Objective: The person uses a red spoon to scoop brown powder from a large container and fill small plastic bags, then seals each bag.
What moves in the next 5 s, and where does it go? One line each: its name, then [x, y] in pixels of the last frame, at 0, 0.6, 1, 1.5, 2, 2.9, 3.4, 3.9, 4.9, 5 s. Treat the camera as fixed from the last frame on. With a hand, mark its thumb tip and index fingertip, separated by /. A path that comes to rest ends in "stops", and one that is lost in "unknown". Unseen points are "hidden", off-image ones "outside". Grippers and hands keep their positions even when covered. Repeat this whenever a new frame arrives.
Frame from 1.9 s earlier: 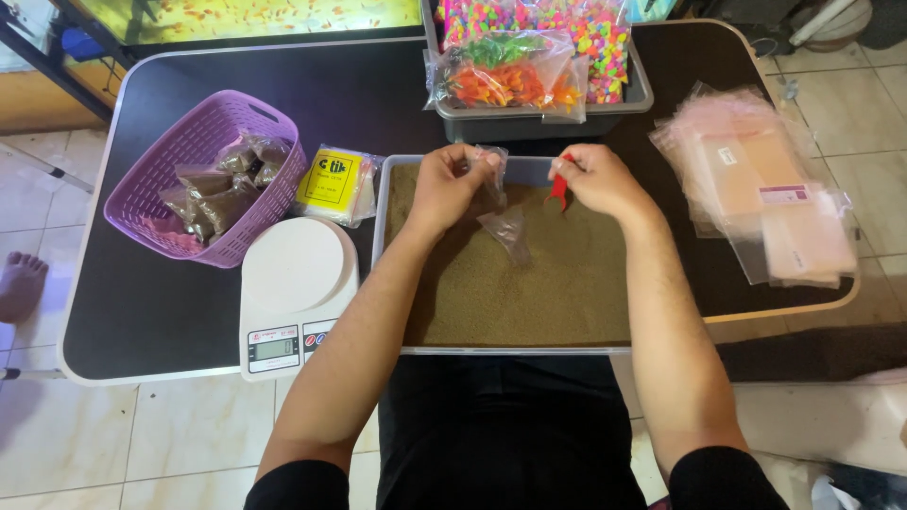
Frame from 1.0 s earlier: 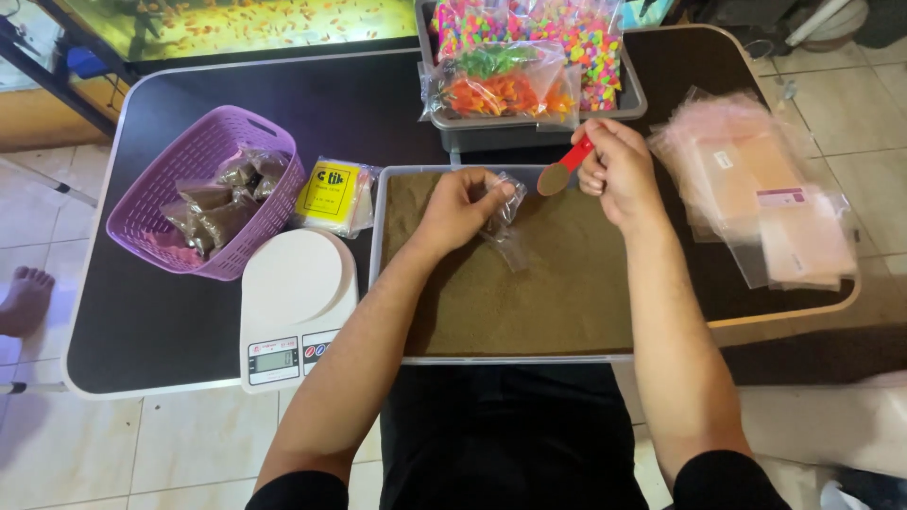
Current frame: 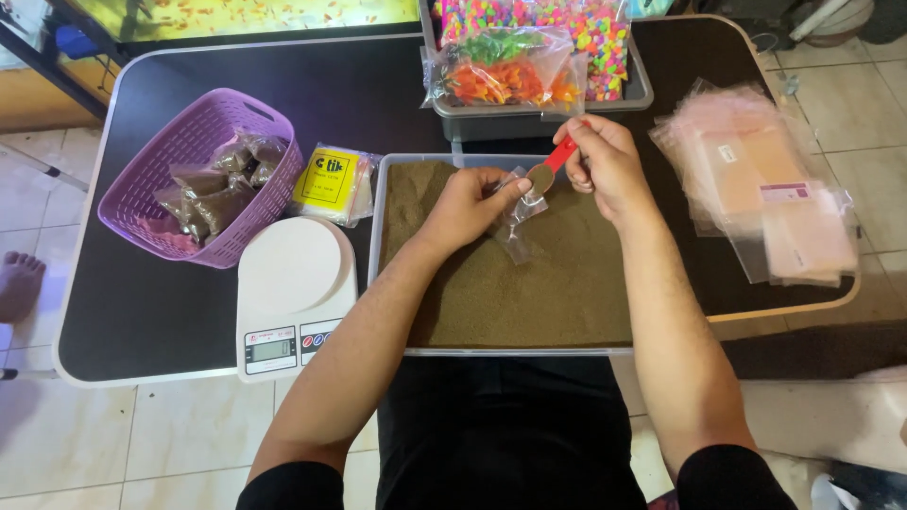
red plastic spoon: [556, 162] [550, 159] [540, 150] [572, 146] [558, 202] [574, 166] [572, 156] [573, 151] [561, 151] [562, 150]
small clear zip bag: [523, 201] [531, 200] [525, 178] [500, 164] [468, 164] [511, 189] [519, 200] [522, 198] [540, 186] [540, 185]
left hand: [524, 186]/[517, 194] [522, 175]/[538, 185] [513, 169]/[527, 150] [496, 154]/[504, 153] [453, 134]/[474, 146] [515, 182]/[522, 184] [525, 194]/[532, 197] [518, 192]/[529, 200] [531, 199]/[544, 165] [540, 211]/[542, 160]
right hand: [573, 119]/[556, 134] [568, 122]/[551, 136] [566, 122]/[546, 134] [604, 106]/[582, 119] [551, 180]/[550, 196] [591, 120]/[573, 135] [594, 115]/[576, 130] [602, 112]/[584, 124] [587, 114]/[567, 128] [590, 113]/[570, 127]

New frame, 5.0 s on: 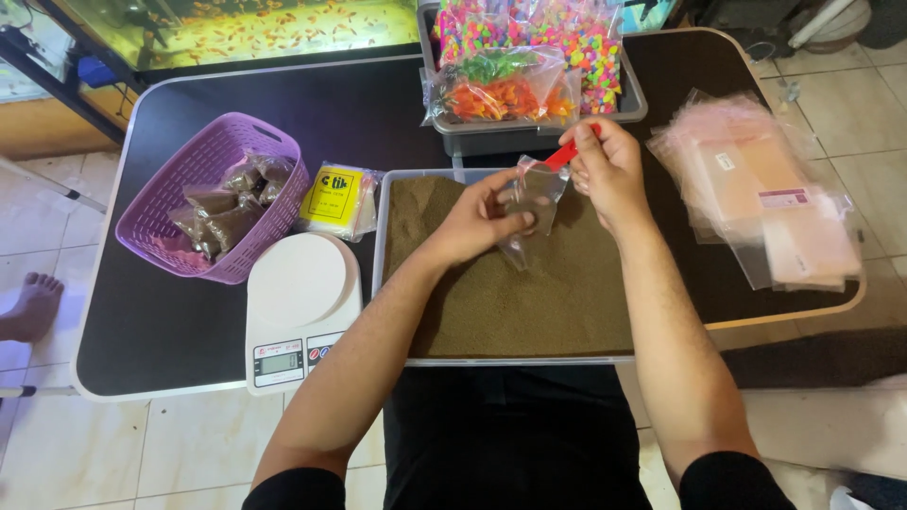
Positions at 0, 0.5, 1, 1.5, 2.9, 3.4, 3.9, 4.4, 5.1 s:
red plastic spoon: [557, 160] [559, 157] [552, 163] [560, 167] [563, 159] [547, 204] [552, 202] [560, 216] [580, 162]
small clear zip bag: [536, 194] [533, 192] [527, 194] [534, 196] [536, 205] [490, 174] [500, 178] [499, 182] [524, 202]
left hand: [537, 219]/[537, 170] [541, 228]/[541, 178] [533, 224]/[536, 177] [535, 229]/[538, 178] [547, 220]/[541, 193] [483, 163]/[486, 168] [494, 168]/[489, 169] [501, 173]/[504, 178] [517, 193]/[525, 193]
right hand: [582, 124]/[564, 137] [586, 122]/[568, 136] [587, 126]/[569, 146] [575, 130]/[561, 149] [597, 116]/[577, 132] [543, 188]/[541, 195] [547, 170]/[547, 185] [547, 193]/[547, 211] [600, 124]/[586, 140]

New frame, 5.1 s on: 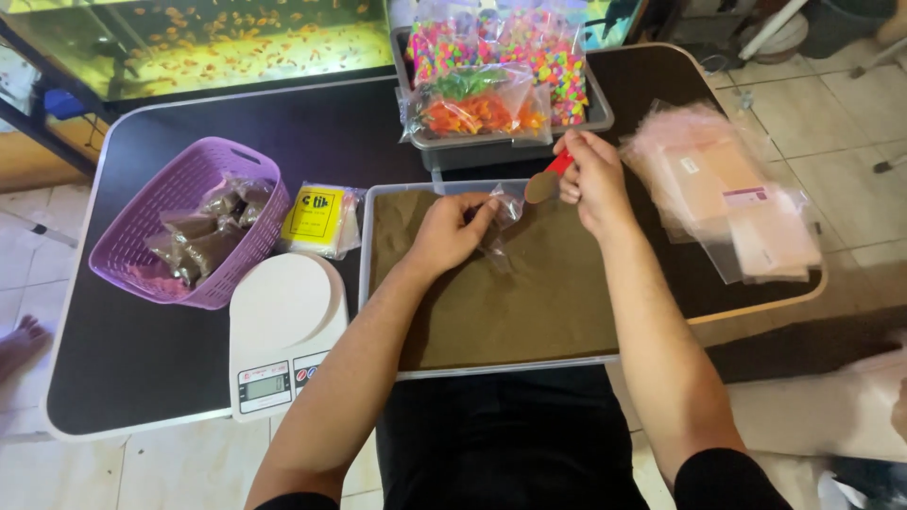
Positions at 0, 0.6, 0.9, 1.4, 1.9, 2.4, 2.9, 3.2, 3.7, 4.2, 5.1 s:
red plastic spoon: [554, 171] [543, 177] [540, 173] [543, 171] [532, 168] [548, 162] [542, 204] [543, 201] [532, 232] [555, 195] [556, 174]
small clear zip bag: [503, 211] [515, 219] [522, 214] [519, 206] [507, 201] [502, 201] [480, 175] [474, 177] [479, 180] [488, 197] [510, 222]
left hand: [496, 203]/[503, 203] [507, 210]/[518, 205] [512, 219]/[524, 198] [524, 240]/[524, 191] [515, 229]/[512, 186] [513, 228]/[510, 194] [499, 196]/[481, 166] [494, 194]/[481, 171] [493, 201]/[481, 178] [484, 182]/[488, 188] [516, 218]/[508, 209]
right hand: [571, 134]/[558, 150] [557, 139]/[544, 154] [553, 138]/[539, 153] [560, 133]/[545, 151] [557, 136]/[539, 155] [585, 128]/[562, 146] [534, 197]/[532, 201] [539, 180]/[536, 188] [520, 212]/[526, 228] [554, 157]/[547, 171] [578, 136]/[561, 148]

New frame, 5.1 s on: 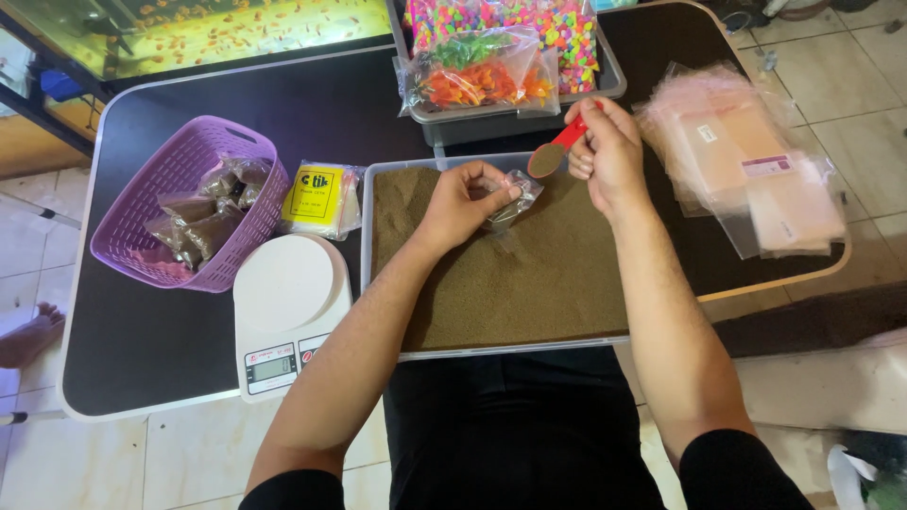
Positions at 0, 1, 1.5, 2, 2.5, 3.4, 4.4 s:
red plastic spoon: [561, 144] [541, 149] [550, 146] [536, 146] [579, 124] [538, 199] [569, 147]
small clear zip bag: [513, 197] [527, 185] [523, 183] [511, 184] [504, 172] [484, 159] [517, 196]
left hand: [519, 193]/[511, 183] [539, 210]/[537, 169] [530, 221]/[531, 160] [479, 145]/[517, 174] [487, 150]/[506, 160] [470, 141]/[487, 149] [516, 188]/[513, 180]
right hand: [585, 102]/[567, 116] [556, 111]/[539, 124] [570, 104]/[550, 125] [564, 107]/[538, 126] [622, 85]/[590, 100] [533, 192]/[531, 208] [584, 105]/[570, 125]

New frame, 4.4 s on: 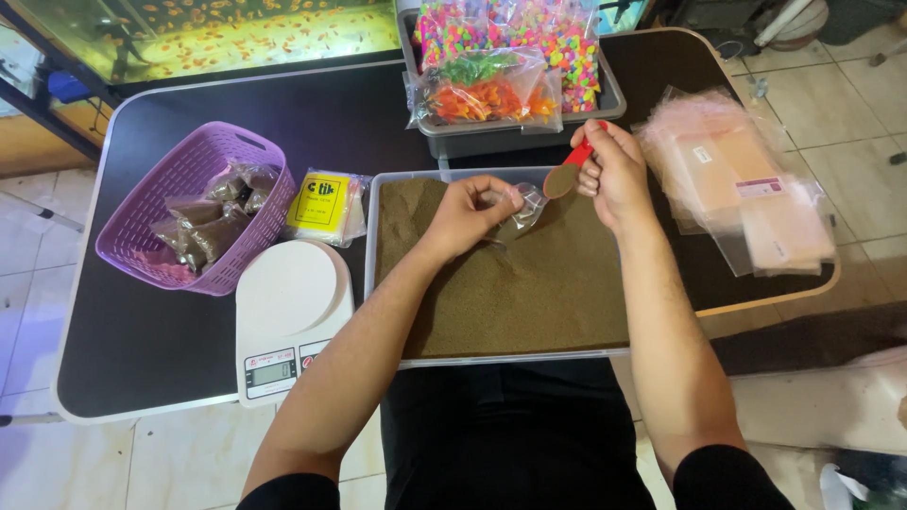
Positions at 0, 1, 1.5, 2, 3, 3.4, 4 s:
red plastic spoon: [572, 163] [554, 169] [559, 164] [539, 163] [542, 170] [543, 168] [536, 202]
small clear zip bag: [522, 208] [536, 209] [532, 200] [518, 194] [513, 194] [513, 193] [489, 170]
left hand: [521, 201]/[518, 193] [541, 237]/[541, 196] [540, 240]/[540, 177] [522, 205]/[524, 167] [524, 223]/[525, 158] [518, 223]/[521, 161] [500, 196]/[493, 144]
right hand: [588, 123]/[573, 142] [560, 133]/[548, 150] [575, 123]/[558, 141] [553, 139]/[538, 149] [557, 142]/[543, 158] [547, 144]/[537, 161] [536, 191]/[532, 196]

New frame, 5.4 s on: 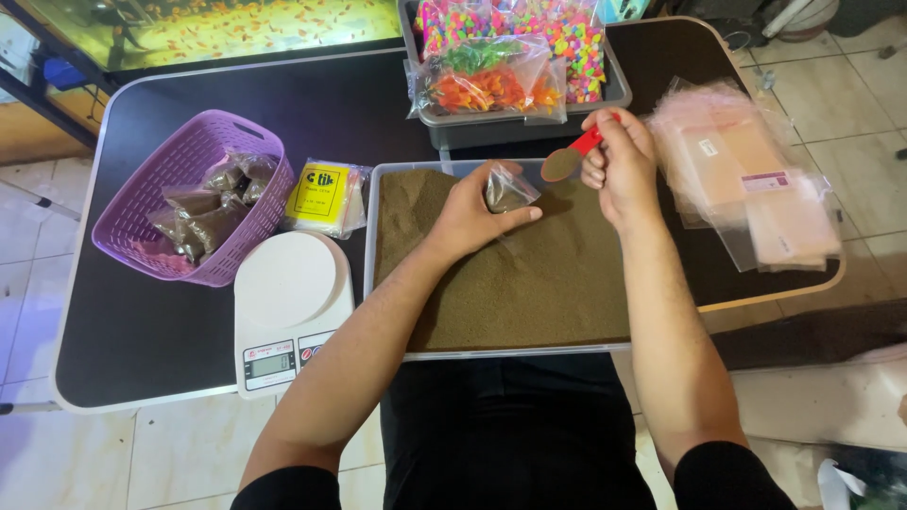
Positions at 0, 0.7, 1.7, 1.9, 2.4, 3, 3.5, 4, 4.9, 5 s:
red plastic spoon: [578, 150] [556, 158] [533, 158] [545, 150] [544, 153] [587, 147] [543, 216] [562, 179] [555, 157] [552, 159]
small clear zip bag: [509, 191] [513, 198] [508, 183] [514, 182] [511, 180] [508, 179] [497, 169] [493, 177] [512, 197] [512, 197]
left hand: [538, 218]/[521, 171] [538, 216]/[530, 186] [537, 203]/[521, 156] [532, 211]/[526, 158] [531, 208]/[525, 162] [523, 201]/[514, 158] [514, 190]/[505, 154] [525, 196]/[506, 159] [538, 217]/[527, 188] [538, 215]/[526, 187]
right hand: [601, 113]/[587, 123] [580, 117]/[565, 128] [547, 136]/[531, 145] [564, 125]/[545, 133] [555, 131]/[542, 141] [627, 111]/[601, 126] [540, 209]/[541, 223] [566, 141]/[557, 154] [584, 116]/[564, 124] [579, 119]/[558, 128]

